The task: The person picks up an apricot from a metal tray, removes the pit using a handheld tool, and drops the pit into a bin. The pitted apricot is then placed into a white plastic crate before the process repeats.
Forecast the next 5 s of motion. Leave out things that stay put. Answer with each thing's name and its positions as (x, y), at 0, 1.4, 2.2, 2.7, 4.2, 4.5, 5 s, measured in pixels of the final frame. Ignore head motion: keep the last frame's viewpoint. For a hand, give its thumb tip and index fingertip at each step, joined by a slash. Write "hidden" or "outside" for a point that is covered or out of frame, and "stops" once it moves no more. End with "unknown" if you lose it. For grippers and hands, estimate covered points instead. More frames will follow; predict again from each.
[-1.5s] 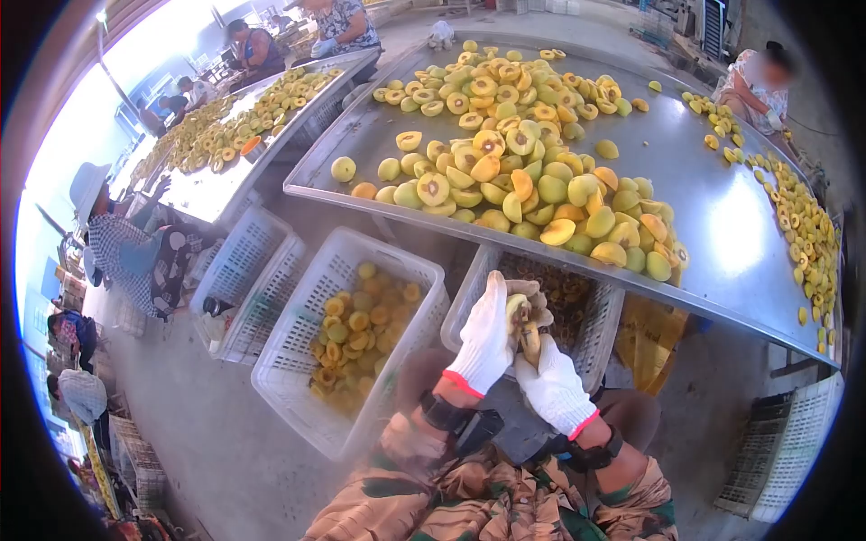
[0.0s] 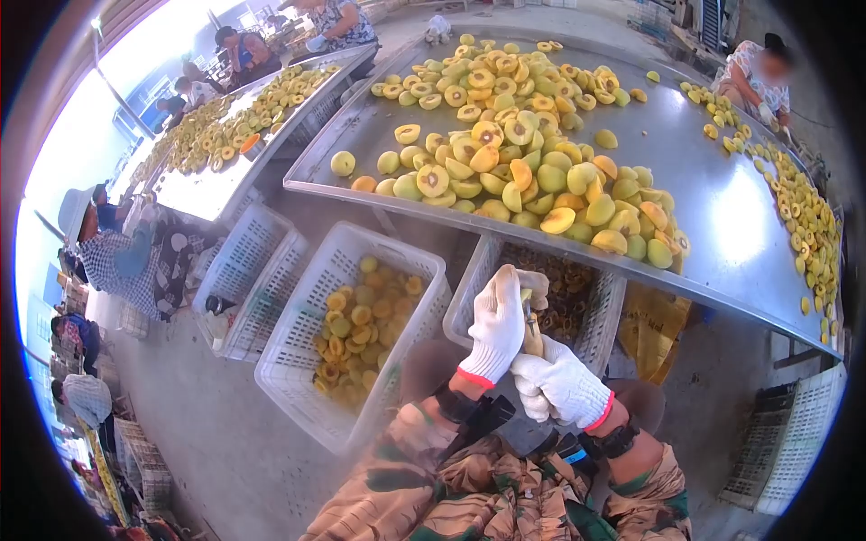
wooden-handled pitting tool: (532, 334) (557, 330) (573, 295) (540, 277) (527, 329) (528, 322) (559, 309)
yellow apricot half: hidden hidden hidden (508, 247) (528, 295) (529, 296) hidden
left hand: (507, 266)/(538, 284) (489, 254)/(525, 274) (525, 202)/(506, 179) (477, 223)/(495, 221) (506, 248)/(532, 277) (502, 250)/(533, 275) (492, 205)/(491, 177)
right hand: (514, 362)/(519, 360) (551, 356)/(552, 366) (559, 316)/(560, 322) (533, 298)/(533, 301) (515, 347)/(517, 348) (533, 344)/(523, 357) (560, 327)/(554, 338)

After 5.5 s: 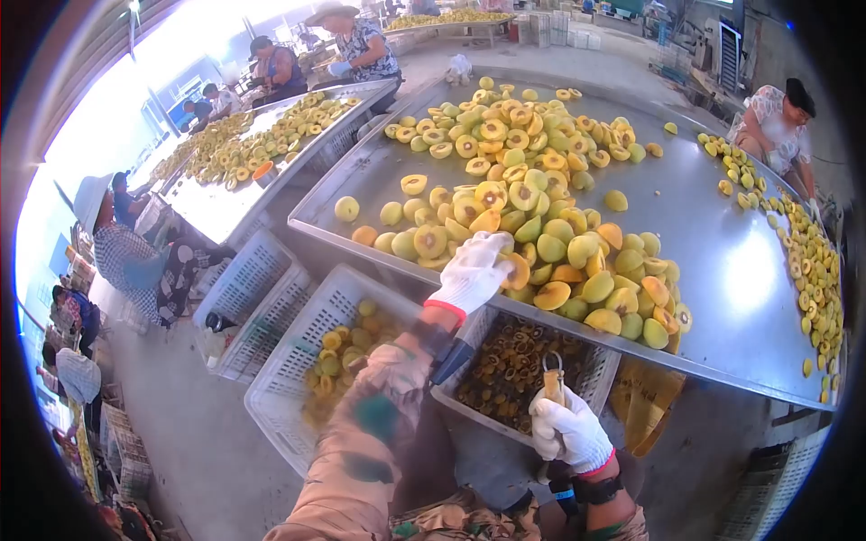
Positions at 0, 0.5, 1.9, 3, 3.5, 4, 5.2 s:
wooden-handled pitting tool: (553, 383) (562, 394) (527, 397) (498, 431) (507, 427) (507, 435) (542, 405)
orange apricot half: (516, 270) (513, 275) (523, 368) (496, 404) (508, 395) (509, 402) hidden
left hand: (511, 268)/(510, 246) (528, 294)/(512, 267) (503, 344)/(527, 342) (475, 367)/(506, 382) (484, 361)/(514, 377) (492, 359)/(521, 384) (439, 243)/(421, 227)
right hand: (544, 406)/(542, 412) (551, 415)/(548, 419) (515, 413)/(524, 408) (484, 447)/(489, 443) (492, 441)/(502, 435) (494, 452)/(501, 452) (524, 424)/(530, 426)

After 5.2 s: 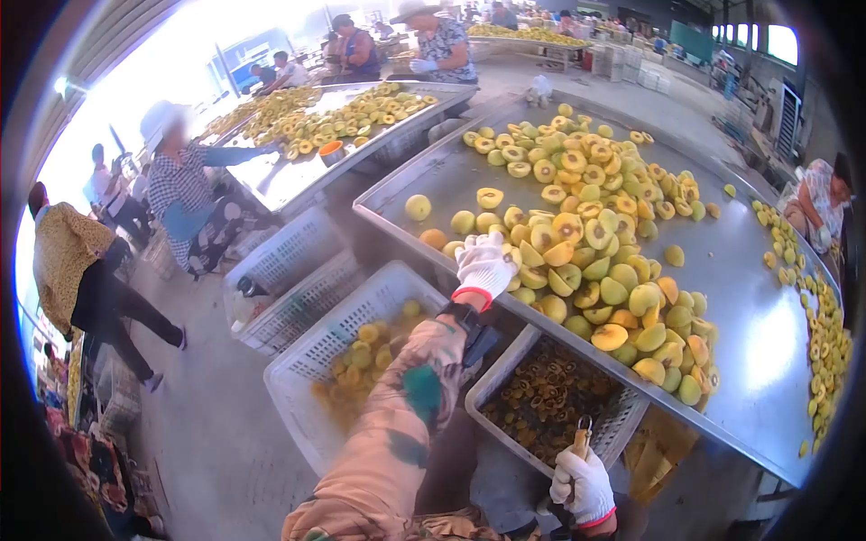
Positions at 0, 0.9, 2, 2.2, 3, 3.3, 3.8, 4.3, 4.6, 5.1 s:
wooden-handled pitting tool: (582, 440) (565, 427) (554, 449) (546, 454) (583, 443) (585, 436) (618, 404) (562, 431) (563, 433) (547, 433)
pale yellow apricot half: hidden (552, 401) (563, 420) (557, 428) hidden hidden hidden hidden hidden hidden
pale yellow apricot half: hidden hidden hidden hidden hidden (531, 258) (587, 403) (553, 400) (553, 406) (548, 390)
left hand: (513, 264)/(498, 244) (539, 368)/(565, 370) (555, 367)/(577, 401) (555, 372)/(576, 408) (541, 243)/(517, 229) (525, 259)/(520, 239) (562, 413)/(578, 380) (529, 371)/(570, 377) (529, 377)/(565, 385) (531, 385)/(544, 383)
right hand: (561, 455)/(566, 458) (543, 440)/(546, 441) (537, 467)/(539, 465) (526, 471)/(532, 468) (569, 462)/(573, 471) (568, 457)/(574, 462) (601, 408)/(598, 403) (544, 453)/(555, 444) (543, 447)/(551, 445) (525, 444)/(534, 420)

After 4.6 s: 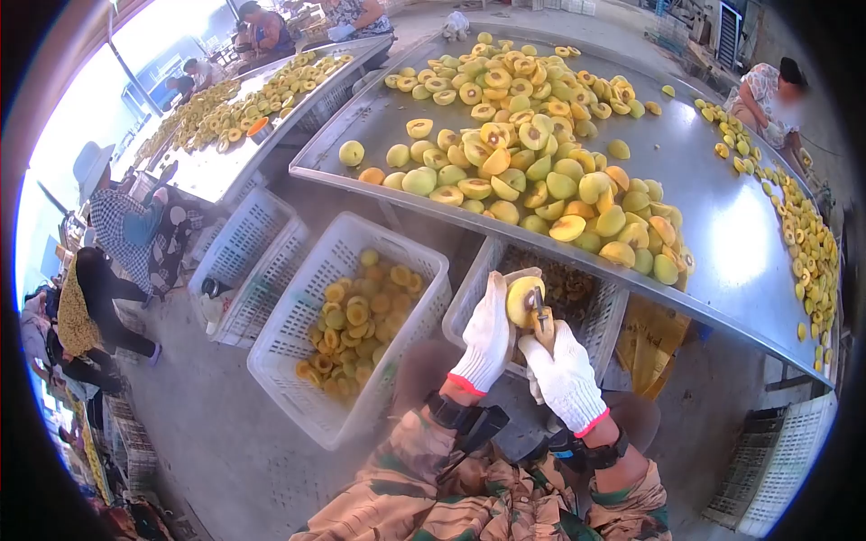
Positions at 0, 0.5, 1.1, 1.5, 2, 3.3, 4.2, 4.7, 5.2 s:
wooden-handled pitting tool: (544, 326) (528, 332) (506, 337) (502, 346) (504, 358) (560, 346) (564, 310) (562, 333) (570, 326)
pale yellow apricot half: (525, 300) (517, 290) (483, 308) (491, 316) (499, 329) hidden hidden hidden hidden
golden apricot half with dark pit: (495, 135) (495, 135) (495, 135) (495, 135) (495, 135) (495, 135) (538, 272) (537, 293) (536, 302)
left hand: (492, 274)/(532, 278) (498, 287)/(512, 285) (449, 285)/(484, 312) (460, 292)/(493, 299) (475, 295)/(509, 311) (432, 241)/(409, 223) (509, 237)/(549, 245) (521, 267)/(533, 260) (526, 281)/(529, 262)
right hand: (527, 344)/(536, 343) (509, 349)/(512, 324) (490, 364)/(499, 335) (491, 366)/(510, 356) (497, 376)/(513, 366) (550, 360)/(557, 365) (550, 328)/(551, 329) (545, 353)/(548, 354) (577, 345)/(563, 354)

